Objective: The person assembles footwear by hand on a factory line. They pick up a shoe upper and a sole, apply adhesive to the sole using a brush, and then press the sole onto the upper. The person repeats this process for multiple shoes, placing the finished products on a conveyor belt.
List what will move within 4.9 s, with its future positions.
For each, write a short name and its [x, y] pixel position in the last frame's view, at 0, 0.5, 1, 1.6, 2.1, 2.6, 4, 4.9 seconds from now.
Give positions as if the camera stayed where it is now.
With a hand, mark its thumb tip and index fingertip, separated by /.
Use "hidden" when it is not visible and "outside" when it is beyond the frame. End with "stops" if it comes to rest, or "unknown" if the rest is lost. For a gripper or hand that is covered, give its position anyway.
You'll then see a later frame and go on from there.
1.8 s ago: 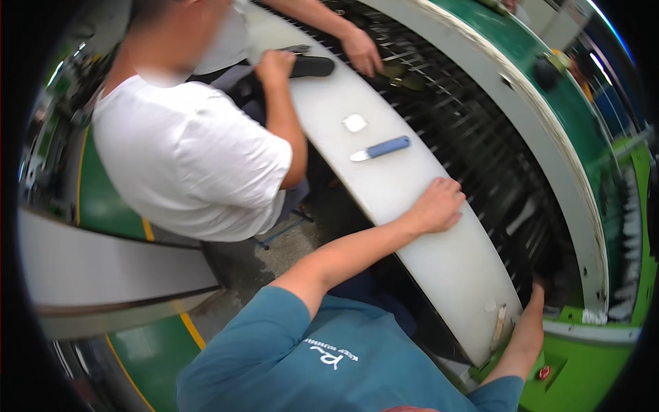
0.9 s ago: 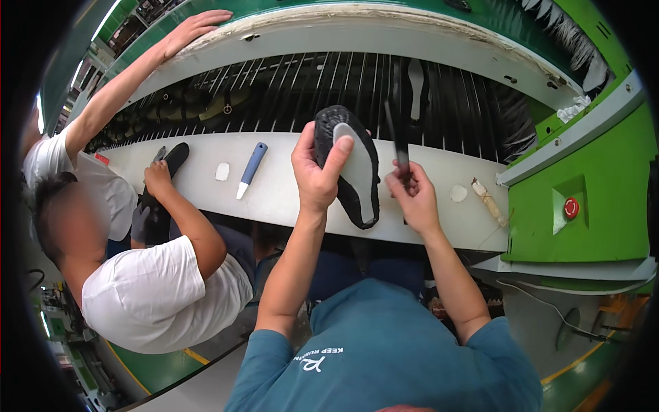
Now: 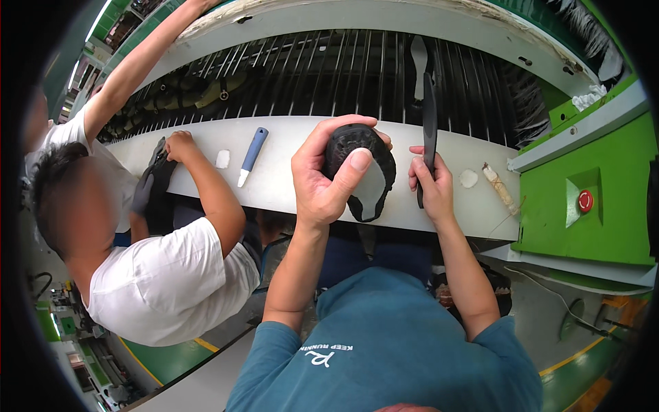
black perforated shoe upper on green last: [360, 170] [353, 166] [361, 168] [382, 175] [382, 168] [389, 164] [366, 166] [387, 181]
black rubber shoe sole: [428, 139] [421, 178] stops
tape-wrapped pointed hand tool: [499, 188] [491, 175] [542, 159] [428, 90] [403, 87] [391, 87] hidden [478, 94]
left hand: [368, 152]/[368, 121] [350, 135]/[351, 117] [372, 138]/[367, 114] [396, 146]/[387, 116] [383, 136]/[384, 108] [395, 128]/[394, 101] [367, 123]/[351, 96] [386, 145]/[390, 121]
right hand: [416, 160]/[411, 150] [475, 175]/[487, 159] [547, 142]/[533, 125] outside/[442, 7] outside/[420, 17] outside/[406, 5] outside [590, 71]/[506, 60]

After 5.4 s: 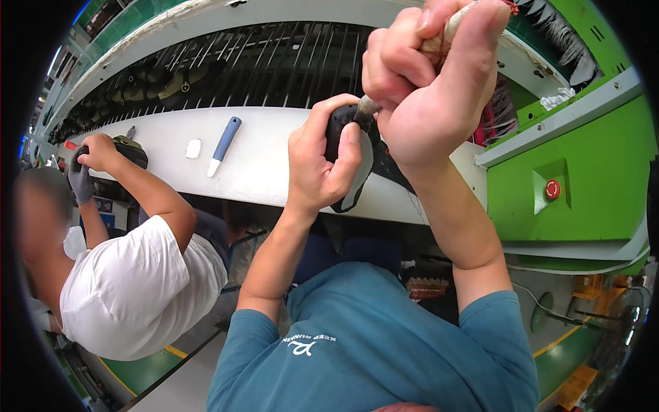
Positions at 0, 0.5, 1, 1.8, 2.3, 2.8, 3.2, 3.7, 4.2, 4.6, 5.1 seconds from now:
black perforated shoe upper on green last: [353, 160] [343, 156] [344, 149] [347, 154] [345, 159] [338, 159] [338, 159] [314, 151] [321, 126] [322, 124] [327, 129]
black rubber shoe sole: [389, 169] [389, 169] [389, 169] [389, 169] [389, 169] [382, 144] [425, 171] [354, 188] [347, 184] [346, 178] [345, 178]
tape-wrapped pointed hand tool: [417, 67] [435, 70] [395, 68] [460, 164] [468, 179] stops
left hand: [356, 129]/[356, 103] [338, 128]/[342, 101] [352, 127]/[346, 98] [353, 128]/[347, 91] [354, 135]/[355, 103] [346, 135]/[335, 99] [348, 136]/[340, 102] [267, 143]/[339, 105] [242, 150]/[343, 110] [236, 148]/[344, 110] [233, 146]/[342, 107]
right hand: [523, 12]/[439, 27] [527, 36]/[464, 47] outside/[407, 24] [463, 48]/[436, 33] [418, 164]/[432, 138] [380, 171]/[389, 122] [453, 169]/[394, 122] [372, 164]/[350, 167] [350, 171]/[346, 179] [347, 170]/[345, 176] [348, 179]/[349, 178]

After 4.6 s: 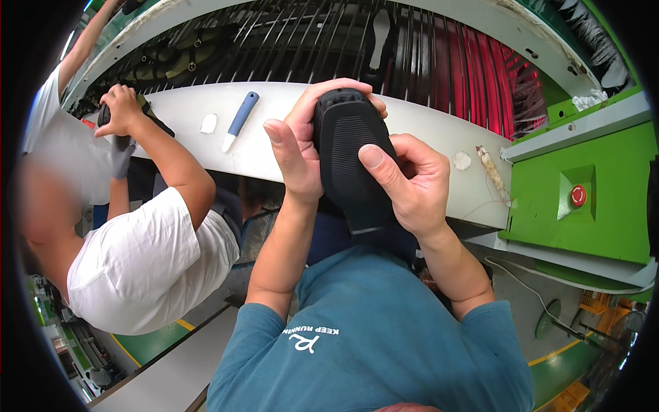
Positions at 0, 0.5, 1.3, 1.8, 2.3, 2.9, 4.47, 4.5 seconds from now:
black perforated shoe upper on green last: [338, 102] [343, 107] [335, 105] [333, 108] [335, 109] [346, 119] [348, 149] [348, 149]
black rubber shoe sole: [358, 165] [357, 167] [358, 169] [357, 166] [367, 169] [356, 176] [339, 206] [339, 206]
left hand: [240, 126]/[363, 88] [237, 124]/[361, 84] [252, 123]/[363, 94] [265, 120]/[359, 96] [273, 120]/[359, 98] [345, 134]/[368, 101] [372, 150]/[377, 123] [372, 150]/[376, 122]
right hand: [363, 154]/[362, 160] [363, 163]/[365, 162] [364, 151]/[363, 161] [362, 152]/[361, 162] [366, 155]/[364, 165] [373, 158]/[371, 170] [375, 176]/[383, 189] [374, 176]/[384, 188]

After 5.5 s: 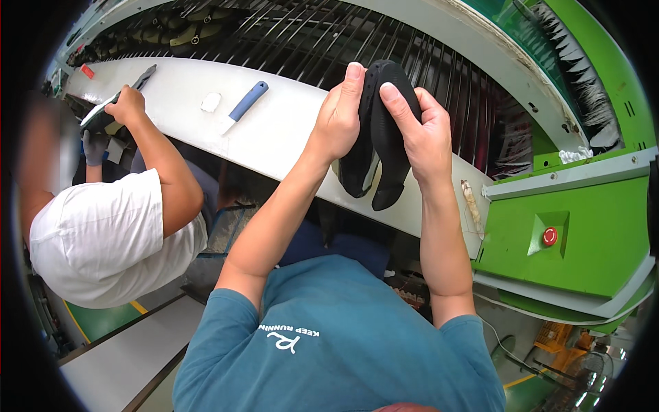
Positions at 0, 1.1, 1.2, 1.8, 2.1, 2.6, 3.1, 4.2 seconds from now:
black perforated shoe upper on green last: [360, 144] [362, 146] [362, 146] [338, 135] [308, 160] [317, 173] [329, 187] [359, 183]
black rubber shoe sole: [391, 136] [394, 137] [394, 136] [355, 156] [313, 187] [312, 201] [327, 211] [364, 204]
left hand: [349, 63]/[390, 90] [363, 65]/[387, 93] [365, 65]/[388, 90] [333, 133]/[345, 106] [286, 160]/[305, 133] [291, 187]/[296, 160] [330, 198]/[325, 174] [383, 197]/[386, 159]
right hand: [384, 88]/[388, 107] [390, 92]/[389, 100] [390, 95]/[390, 99] [371, 149]/[378, 149] [329, 179]/[341, 174] [319, 192]/[338, 188] [335, 200]/[365, 202] [381, 189]/[391, 186]

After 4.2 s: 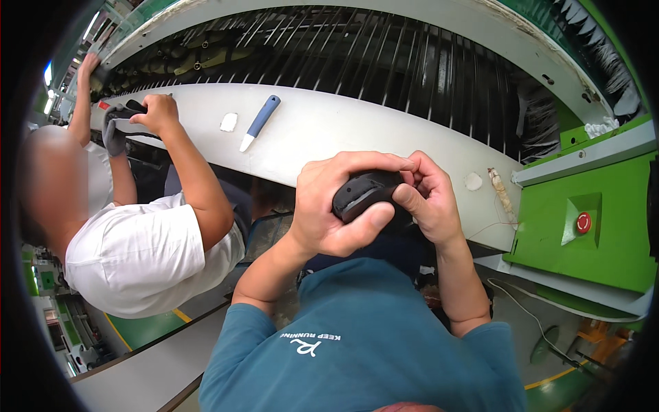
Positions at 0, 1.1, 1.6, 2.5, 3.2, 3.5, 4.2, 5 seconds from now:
black perforated shoe upper on green last: [366, 188] [363, 175] [355, 147] [353, 142] [334, 122] [333, 120] [335, 126] [335, 132]
black rubber shoe sole: [373, 209] [370, 190] [374, 170] [410, 183] [356, 149] [356, 151] [360, 155] [355, 152]
left hand: [383, 204]/[387, 161] [386, 191]/[384, 149] [317, 202]/[311, 184] [388, 135]/[344, 78] [278, 121]/[325, 81] [281, 122]/[331, 82] [353, 123]/[335, 94] [353, 124]/[335, 96]
right hand: [390, 192]/[406, 186] [387, 183]/[402, 181] [402, 161]/[411, 134] [385, 167]/[405, 169] [333, 154]/[363, 112] [334, 152]/[362, 112] [339, 155]/[359, 113] [342, 158]/[357, 113]

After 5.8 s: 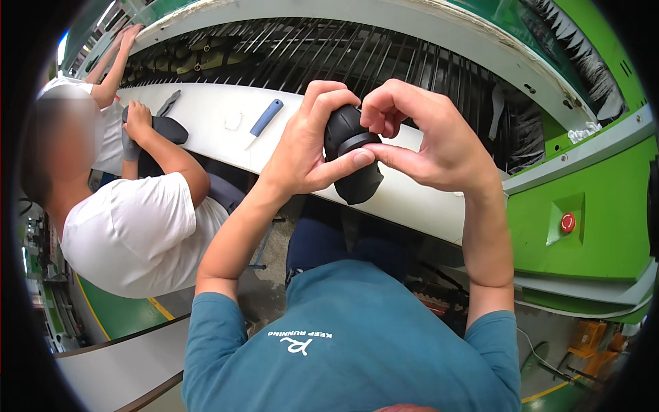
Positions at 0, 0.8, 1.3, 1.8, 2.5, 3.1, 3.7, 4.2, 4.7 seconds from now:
black perforated shoe upper on green last: [348, 139] [340, 137] [345, 188] [338, 184] [344, 185] [353, 188] [360, 185] [362, 188] [367, 185]
black rubber shoe sole: [359, 172] [355, 166] [343, 202] [343, 205] [347, 205] [352, 209] [360, 206] [361, 208] [368, 206]
left hand: [372, 158]/[356, 100] [346, 136]/[335, 99] [313, 201]/[305, 171] [319, 208]/[309, 177] [319, 200]/[308, 173] [338, 200]/[310, 175] [342, 196]/[315, 174] stops
right hand: [373, 150]/[374, 123] [355, 141]/[362, 126] [327, 194]/[330, 181] [329, 201]/[336, 196] [360, 206]/[366, 188] [362, 208]/[371, 201] [381, 200]/[395, 181] [383, 207]/[398, 185] [414, 190]/[409, 170]

